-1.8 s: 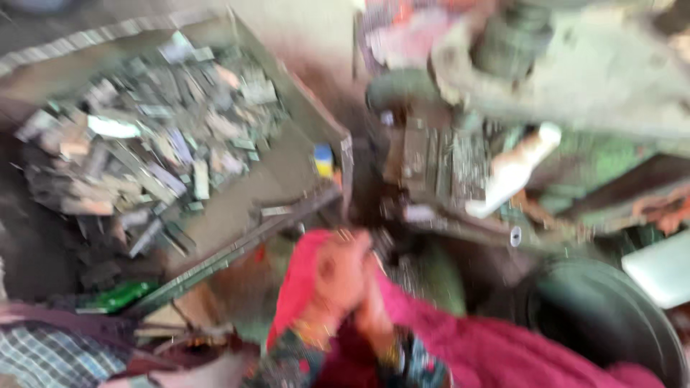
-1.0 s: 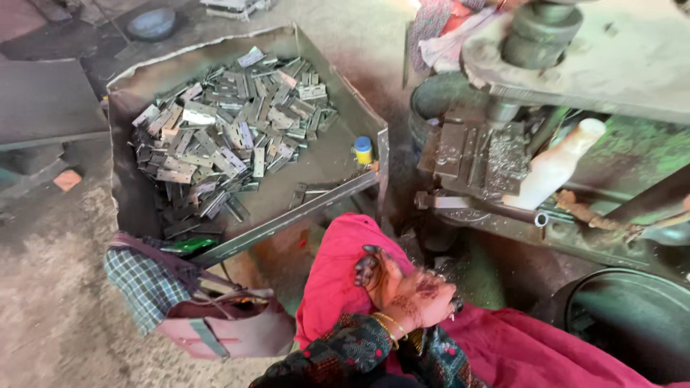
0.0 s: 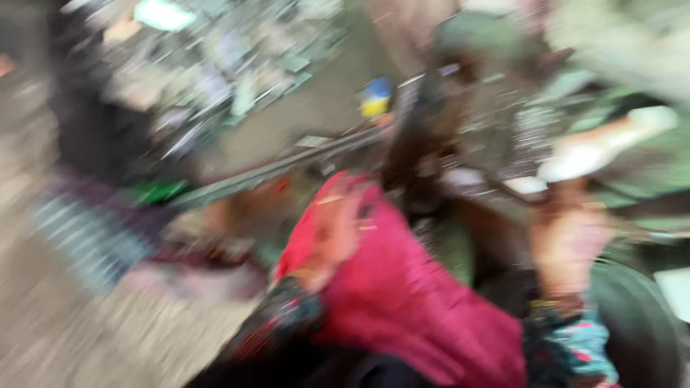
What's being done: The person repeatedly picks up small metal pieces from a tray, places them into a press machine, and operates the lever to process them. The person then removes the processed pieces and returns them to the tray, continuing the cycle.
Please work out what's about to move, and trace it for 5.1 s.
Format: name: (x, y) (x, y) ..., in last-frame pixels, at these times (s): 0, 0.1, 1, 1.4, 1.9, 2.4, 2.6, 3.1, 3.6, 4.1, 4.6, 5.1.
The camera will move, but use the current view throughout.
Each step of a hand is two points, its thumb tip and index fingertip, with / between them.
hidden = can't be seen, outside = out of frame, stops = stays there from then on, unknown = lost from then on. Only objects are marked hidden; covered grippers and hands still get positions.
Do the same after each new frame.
metal press lever: (512, 199) (509, 198) (515, 190) (514, 192) (503, 199) (500, 199) (506, 196) (510, 197) (511, 196) (528, 196) stops
steel hinge: hidden hidden (315, 155) (319, 153) (313, 153) (305, 149) (304, 146) (304, 150) (306, 145) (303, 141) (301, 146) (305, 140)
left hand: (364, 217)/(364, 185) (338, 195)/(333, 165) (300, 170)/(306, 144) (301, 166)/(298, 145) (293, 166)/(295, 140) (293, 163)/(284, 139) (293, 165)/(286, 139) (292, 159)/(291, 138) (297, 160)/(298, 140) (292, 162)/(291, 137) (297, 160)/(292, 135) (299, 156)/(294, 131)
right hand: (538, 200)/(559, 197) (541, 204)/(554, 195) (555, 200)/(557, 185) (554, 207)/(557, 194) (550, 213)/(548, 204) (547, 217)/(547, 205) (547, 211)/(552, 197) (546, 209)/(548, 199) (545, 209)/(546, 200) (543, 213)/(567, 188) (499, 260)/(511, 214) (506, 248)/(512, 212)

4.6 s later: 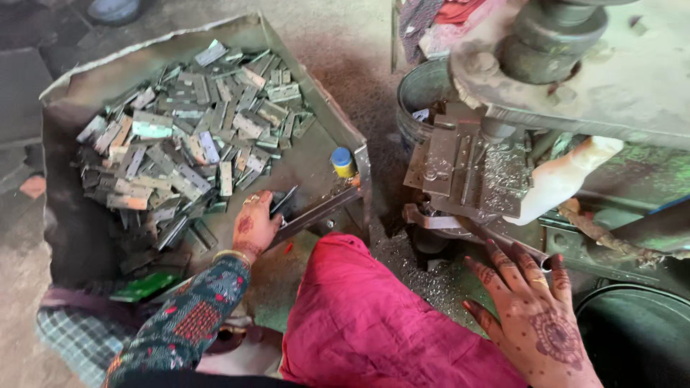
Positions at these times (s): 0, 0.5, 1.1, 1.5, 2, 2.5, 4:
metal press lever: (491, 235) (486, 233) (486, 231) (486, 233) (492, 233) (484, 230) (482, 269)
steel hinge: (282, 202) (286, 196) (283, 194) (284, 194) (288, 194) (287, 195) (483, 212)
left hand: (280, 215)/(273, 193) (281, 211)/(274, 189) (280, 211)/(272, 189) (281, 213)/(275, 192) (277, 211)/(281, 191) (277, 210)/(279, 192) (471, 234)/(488, 210)
right hand: (466, 298)/(469, 250) (469, 286)/(471, 248) (485, 304)/(478, 258) (495, 301)/(492, 256) (537, 275)/(556, 250) (546, 268)/(554, 248) (487, 299)/(498, 287)

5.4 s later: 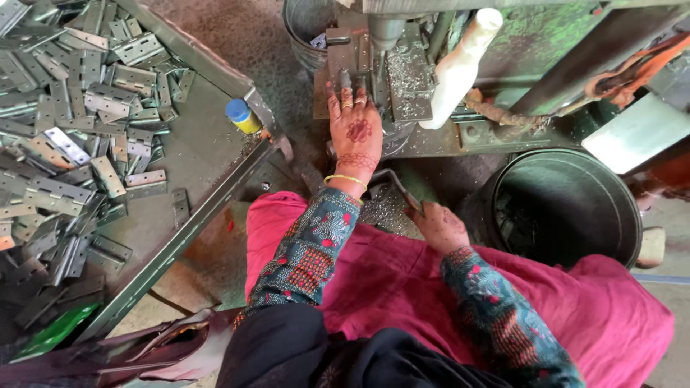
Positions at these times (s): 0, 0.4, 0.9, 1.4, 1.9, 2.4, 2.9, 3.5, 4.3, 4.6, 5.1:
left hand: (371, 109)/(365, 100) (371, 107)/(366, 101) (369, 101)/(365, 91) (368, 102)/(365, 92) (368, 103)/(365, 94) (370, 99)/(366, 91) (367, 103)/(364, 92) (369, 106)/(367, 94) (365, 100)/(360, 87) (366, 96)/(362, 88) (368, 78)/(364, 66)
right hand: (411, 212)/(427, 212) (407, 208)/(421, 210) (413, 209)/(420, 208) (415, 202)/(428, 187) (414, 203)/(427, 191) (412, 203)/(424, 191) (412, 201)/(427, 186) (412, 200)/(425, 190) (408, 210)/(421, 201) (407, 214)/(422, 208) (411, 211)/(425, 206)

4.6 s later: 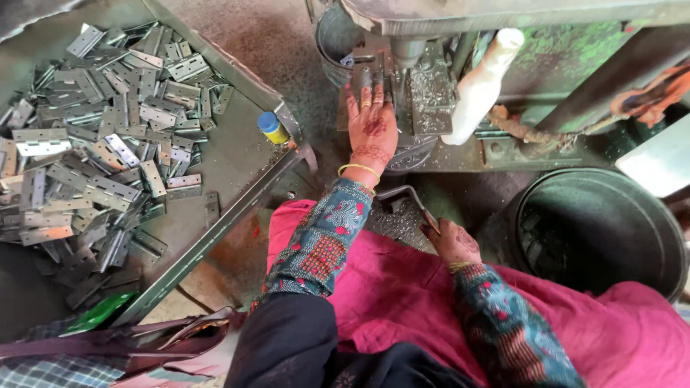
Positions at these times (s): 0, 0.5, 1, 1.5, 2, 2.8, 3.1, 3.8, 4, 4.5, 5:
metal press lever: (417, 200) (424, 203) (423, 193) (421, 193) (422, 193) (422, 205) (421, 204) (426, 181) (417, 177) (420, 178) (418, 166)
steel hinge: (387, 78) hidden hidden hidden (399, 110) (396, 99) stops
left hand: (389, 112)/(386, 105) (391, 96)/(389, 84) (406, 128)/(391, 93) (398, 168)/(393, 138) (409, 140)/(400, 122) (394, 125)/(391, 114) (395, 114)/(388, 105) (248, 162)/(210, 143) (250, 166)/(213, 150) (255, 173)/(219, 151) (255, 166)/(222, 149)
right hand: (425, 228)/(440, 224) (429, 225)/(443, 222) (435, 210)/(449, 200) (431, 211)/(445, 201) (433, 211)/(445, 198) (428, 234)/(445, 231) (429, 228)/(447, 224) (462, 186)/(470, 186) (465, 185)/(469, 186) (469, 174)/(472, 175) (454, 159)/(458, 160)

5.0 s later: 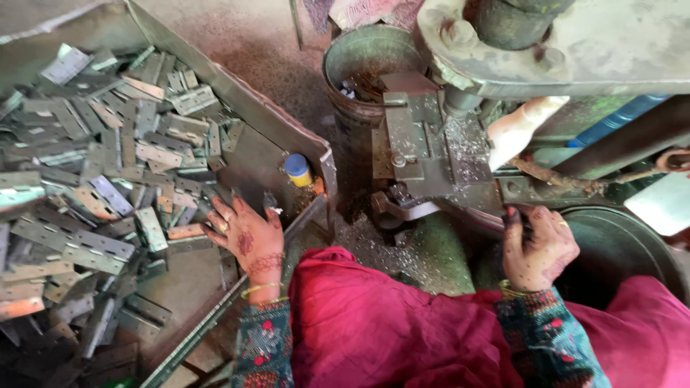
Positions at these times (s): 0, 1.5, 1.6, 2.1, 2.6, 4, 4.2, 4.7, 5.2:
metal press lever: (469, 216) (470, 220) (468, 218) (451, 228) (457, 227) (441, 233) (442, 238) (442, 250) (440, 236)
left hand: (269, 209)/(230, 192) (263, 213)/(227, 196) (262, 211)/(226, 194) (258, 209)/(214, 192) (404, 205)/(395, 163) (415, 142)/(409, 133) (419, 139)/(414, 123) (248, 265)/(225, 247) (215, 236)/(156, 232)
right hand: (511, 210)/(515, 211) (499, 216)/(506, 196) (494, 211)/(499, 198) (496, 247)/(498, 243) (481, 250)/(493, 253) (451, 265)/(466, 263) (446, 265)/(456, 265) (475, 263)/(478, 251) (479, 255)/(486, 252)

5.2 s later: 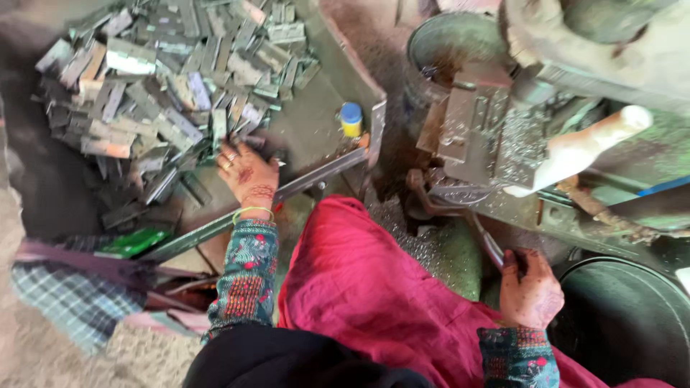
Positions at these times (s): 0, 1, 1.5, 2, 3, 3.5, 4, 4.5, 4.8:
steel hinge: (252, 144) (251, 148) (235, 153) (251, 147) (274, 148) (276, 146) (272, 138) stops
left hand: (275, 160)/(233, 139) (263, 158)/(230, 144) (230, 159)/(226, 158) (254, 159)/(238, 145) (272, 162)/(276, 141) (271, 160)/(274, 140) (270, 159)/(273, 136) (273, 158)/(274, 138) (276, 157)/(275, 140)
right hand: (506, 252)/(515, 252) (505, 257)/(514, 258) (500, 261)/(509, 255) stops

